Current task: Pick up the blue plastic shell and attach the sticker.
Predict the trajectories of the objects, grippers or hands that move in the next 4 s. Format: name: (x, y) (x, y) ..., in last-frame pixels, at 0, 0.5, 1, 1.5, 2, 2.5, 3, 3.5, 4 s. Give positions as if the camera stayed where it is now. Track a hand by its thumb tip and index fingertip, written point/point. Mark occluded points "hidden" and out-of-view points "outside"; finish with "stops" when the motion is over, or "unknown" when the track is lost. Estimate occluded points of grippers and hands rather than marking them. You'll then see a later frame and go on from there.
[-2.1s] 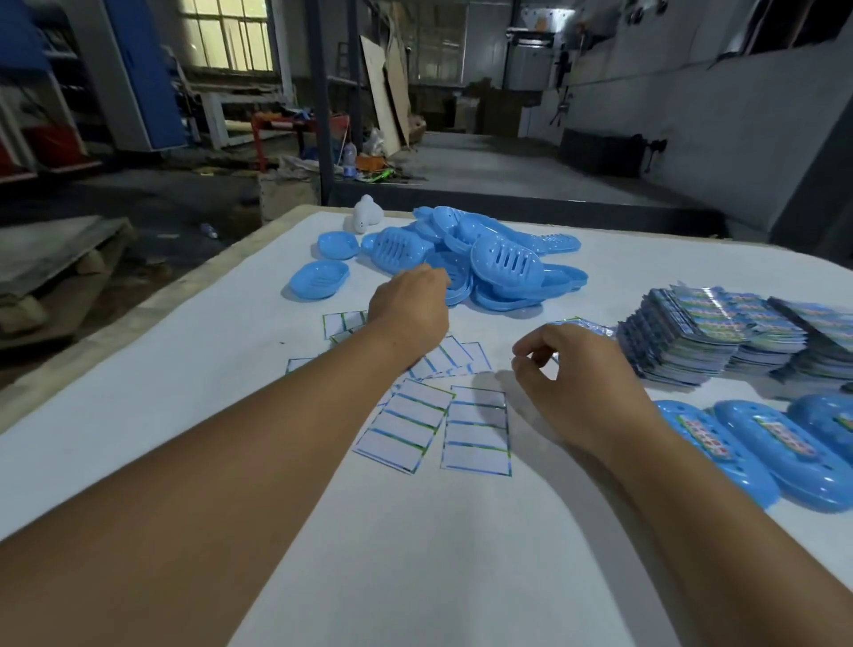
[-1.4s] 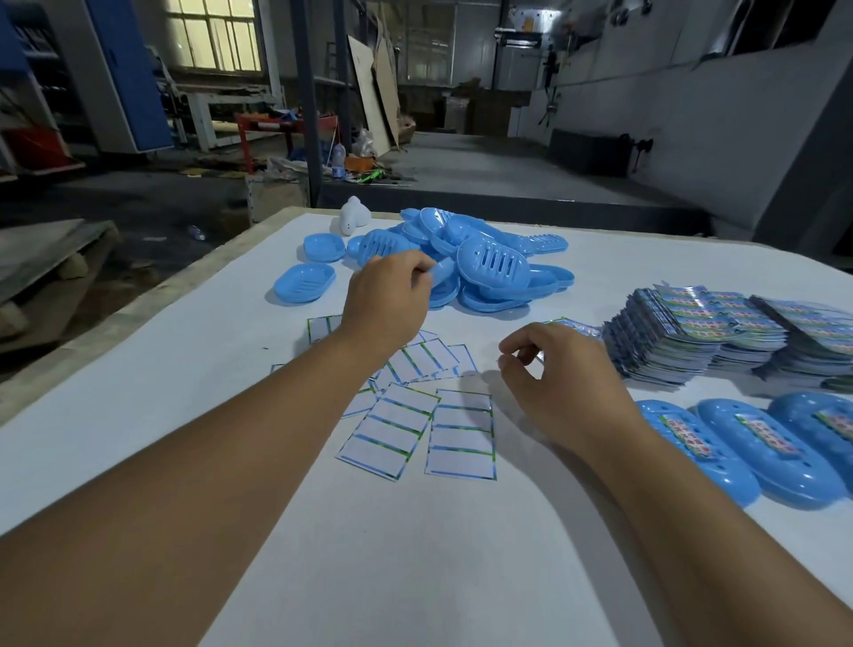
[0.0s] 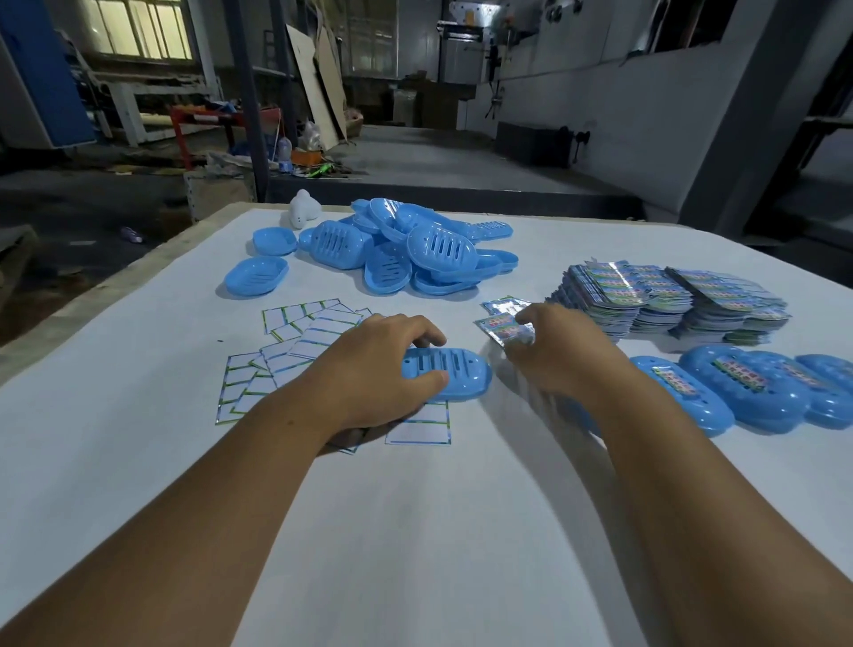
colorful sticker sheet: (508, 330) (511, 332) (438, 331) (445, 340) (428, 289) (454, 338) (462, 342) (459, 345) (454, 343)
left hand: (447, 370)/(446, 339) (445, 354)/(441, 337) (422, 300)/(419, 321) (405, 294)/(413, 315) (394, 297)/(405, 287) (430, 303)/(429, 312) (420, 307)/(429, 319) (431, 309)/(439, 319) (417, 300)/(421, 316)
right hand: (512, 341)/(520, 325) (521, 335)/(520, 340) (439, 335)/(450, 324) (446, 290)/(458, 271) (454, 316)/(450, 290) (451, 299)/(448, 292) (456, 297)/(467, 285) (445, 306)/(441, 323) (459, 303)/(457, 330)

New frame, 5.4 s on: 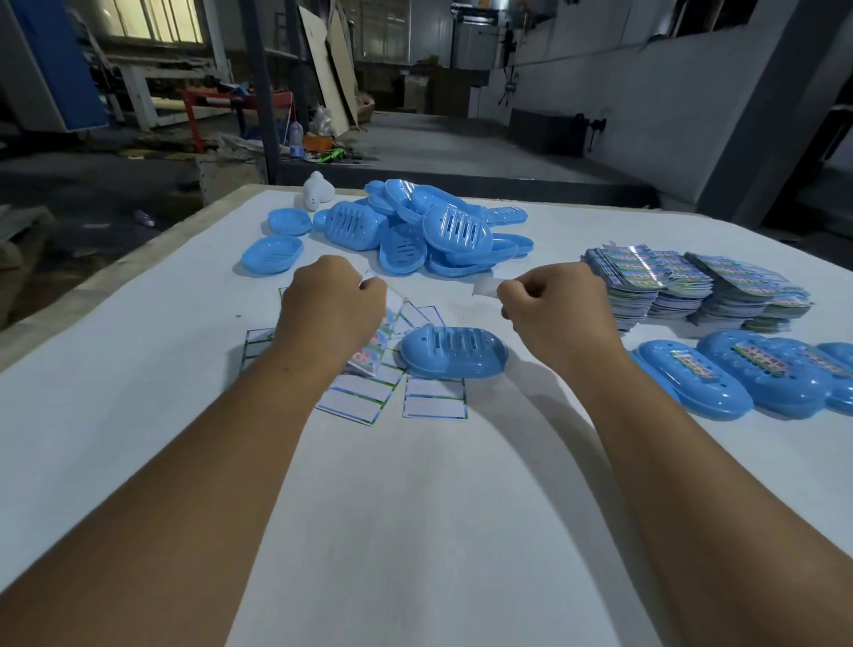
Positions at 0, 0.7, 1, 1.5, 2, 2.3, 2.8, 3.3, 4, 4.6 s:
blue slotted plastic shell: (453, 352) (453, 352) (453, 352) (453, 352) (453, 352) (451, 355) (452, 356) (454, 356) (527, 352) (575, 391)
small colorful sticker: (488, 285) (465, 302) (460, 293) (462, 293) (452, 329) (451, 338) hidden hidden hidden hidden
left hand: (365, 279)/(352, 305) (464, 295)/(467, 309) (459, 282)/(457, 298) (446, 278)/(438, 306) (436, 321)/(426, 336) (435, 332)/(423, 346) (444, 324)/(420, 330) (449, 321)/(422, 317) (436, 327)/(422, 332) (485, 372)/(445, 334)
right hand: (519, 287)/(520, 312) (478, 297)/(494, 320) (472, 288)/(472, 317) (485, 291)/(485, 318) (463, 321)/(491, 348) (467, 330)/(488, 351) (464, 333)/(491, 354) (459, 325)/(496, 336) (485, 356)/(505, 328) (516, 362)/(552, 355)

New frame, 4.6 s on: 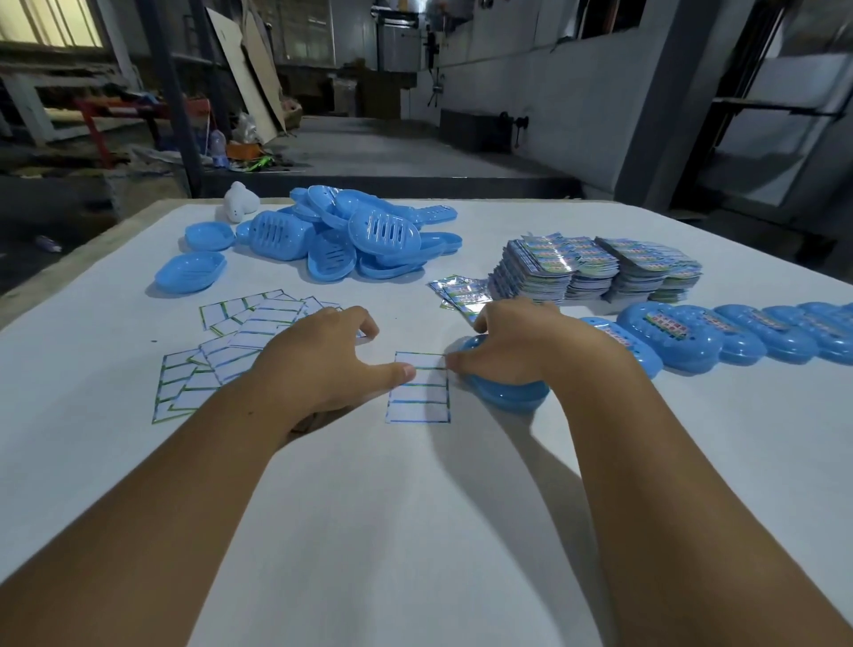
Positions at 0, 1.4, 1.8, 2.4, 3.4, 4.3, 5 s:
blue slotted plastic shell: (504, 376) hidden hidden (542, 358) stops
blue slotted plastic shell: (384, 231) (371, 230) (367, 226) (384, 344) (389, 349) stops
colorful sticker sheet: hidden hidden hidden (289, 369) (332, 313) (362, 303) (368, 294)
left hand: (416, 369)/(377, 335) (321, 298)/(317, 300) (319, 295)/(316, 294) (296, 311)/(276, 320) (353, 286)/(344, 291) (326, 283)/(334, 306) (335, 274)/(342, 289)
right hand: (447, 355)/(482, 345) (378, 259)/(393, 226) (364, 256)/(377, 203) (379, 370)/(384, 314) (348, 298)/(354, 278) (375, 281)/(389, 270) (373, 274)/(370, 311)

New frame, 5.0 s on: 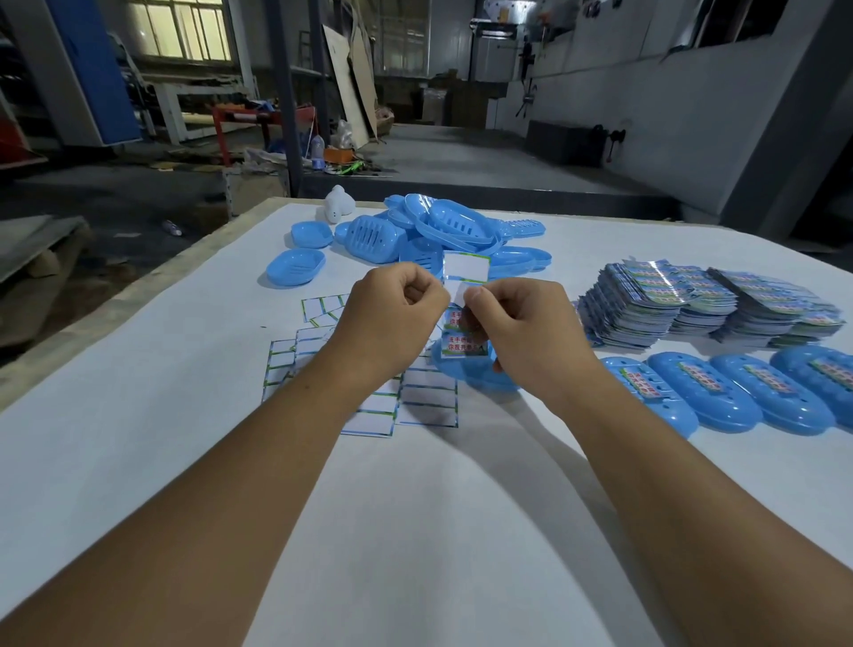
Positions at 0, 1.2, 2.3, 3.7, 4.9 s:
colorful sticker sheet: (465, 307) (394, 328) hidden hidden hidden
small colorful sticker: (468, 293) (480, 302) (470, 301) (482, 343) hidden
left hand: (437, 284)/(441, 299) (385, 297)/(365, 322) (471, 289)/(472, 305) (467, 332)/(464, 348) (458, 315)/(457, 305)
right hand: (473, 287)/(465, 324) (504, 297)/(503, 329) (472, 291)/(468, 314) (497, 341)/(531, 360) (466, 355)/(474, 302)

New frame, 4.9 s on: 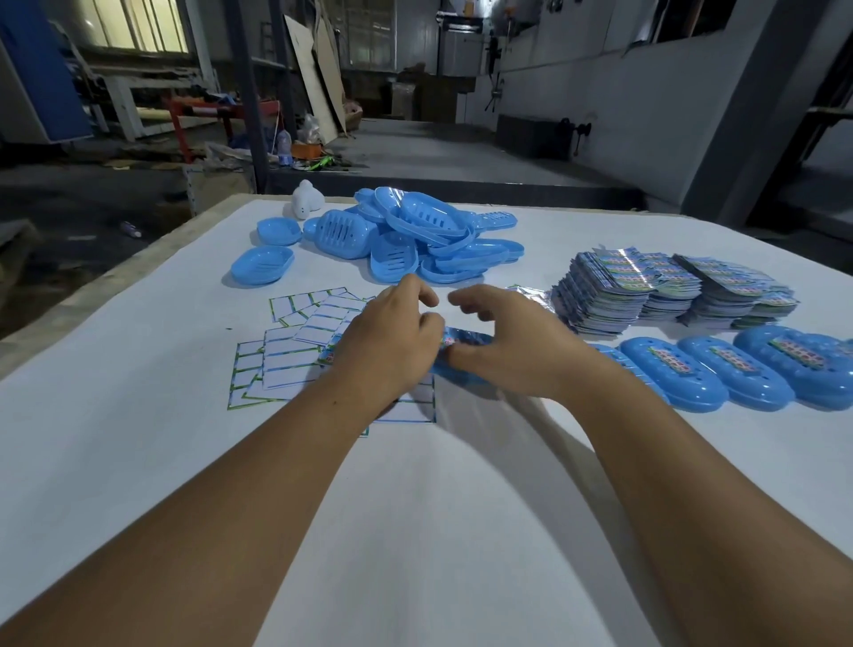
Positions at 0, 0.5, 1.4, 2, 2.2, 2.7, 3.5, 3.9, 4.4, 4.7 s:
blue slotted plastic shell: (469, 358) (515, 361) (616, 396) (603, 399) stops
blue slotted plastic shell: (393, 256) (393, 256) (393, 256) (393, 256) (394, 252) (394, 264) (453, 314) (463, 342) stops
colorful sticker sheet: hidden hidden hidden hidden hidden hidden hidden hidden (405, 291) (436, 301)
left hand: (432, 309)/(431, 299) (427, 329)/(432, 318) (430, 339)/(436, 330) (405, 281)/(395, 264) (395, 278)/(385, 268) (399, 262)/(389, 265) (373, 273)/(374, 306) (380, 345)/(343, 313) (411, 299)/(405, 290) (437, 306)/(436, 306)
right hand: (441, 349)/(448, 295) (476, 354)/(487, 329) (570, 360)/(542, 329) (490, 338)/(497, 316) (482, 337)/(490, 314) (474, 340)/(479, 314) (443, 330)/(452, 289) (455, 347)/(464, 298) (440, 304)/(446, 280) (448, 303)/(452, 308)

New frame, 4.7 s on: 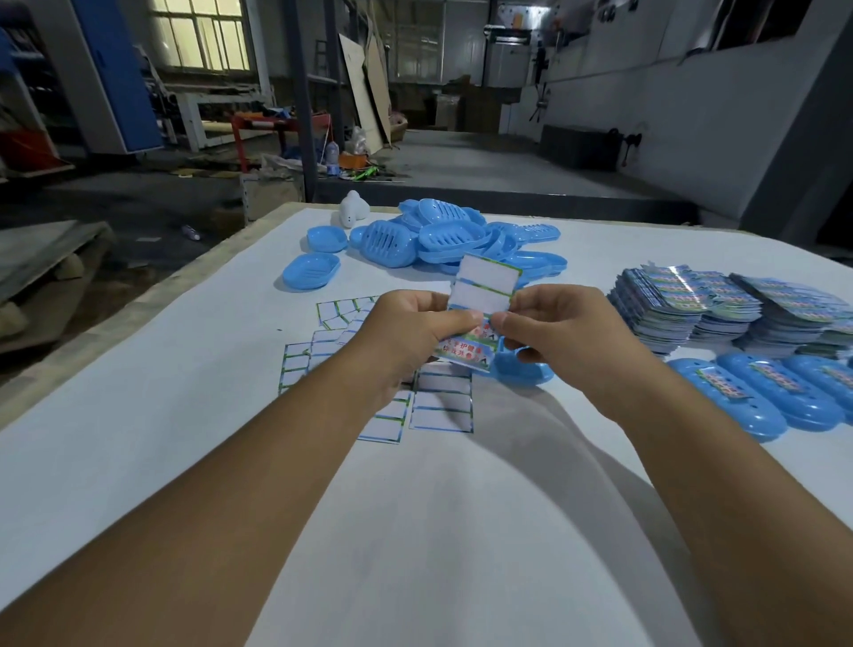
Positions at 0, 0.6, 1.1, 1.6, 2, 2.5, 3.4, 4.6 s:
colorful sticker sheet: (477, 313) (497, 313) (501, 303) (493, 297) (472, 287) (482, 306) (410, 326) hidden
small colorful sticker: hidden (493, 324) (495, 316) (499, 314) (495, 304) (497, 315) (529, 319) (500, 316)
left hand: (479, 318)/(477, 318) (462, 314)/(471, 334) (469, 304)/(474, 317) (464, 299)/(470, 315) (436, 285)/(444, 303) (466, 304)/(463, 321) (395, 318)/(387, 320) (483, 293)/(479, 320)
right hand: (489, 316)/(493, 321) (512, 309)/(511, 323) (488, 302)/(511, 333) (502, 308)/(498, 335) (512, 307)/(504, 329) (509, 308)/(499, 329) (550, 318)/(543, 344) (505, 310)/(513, 341)

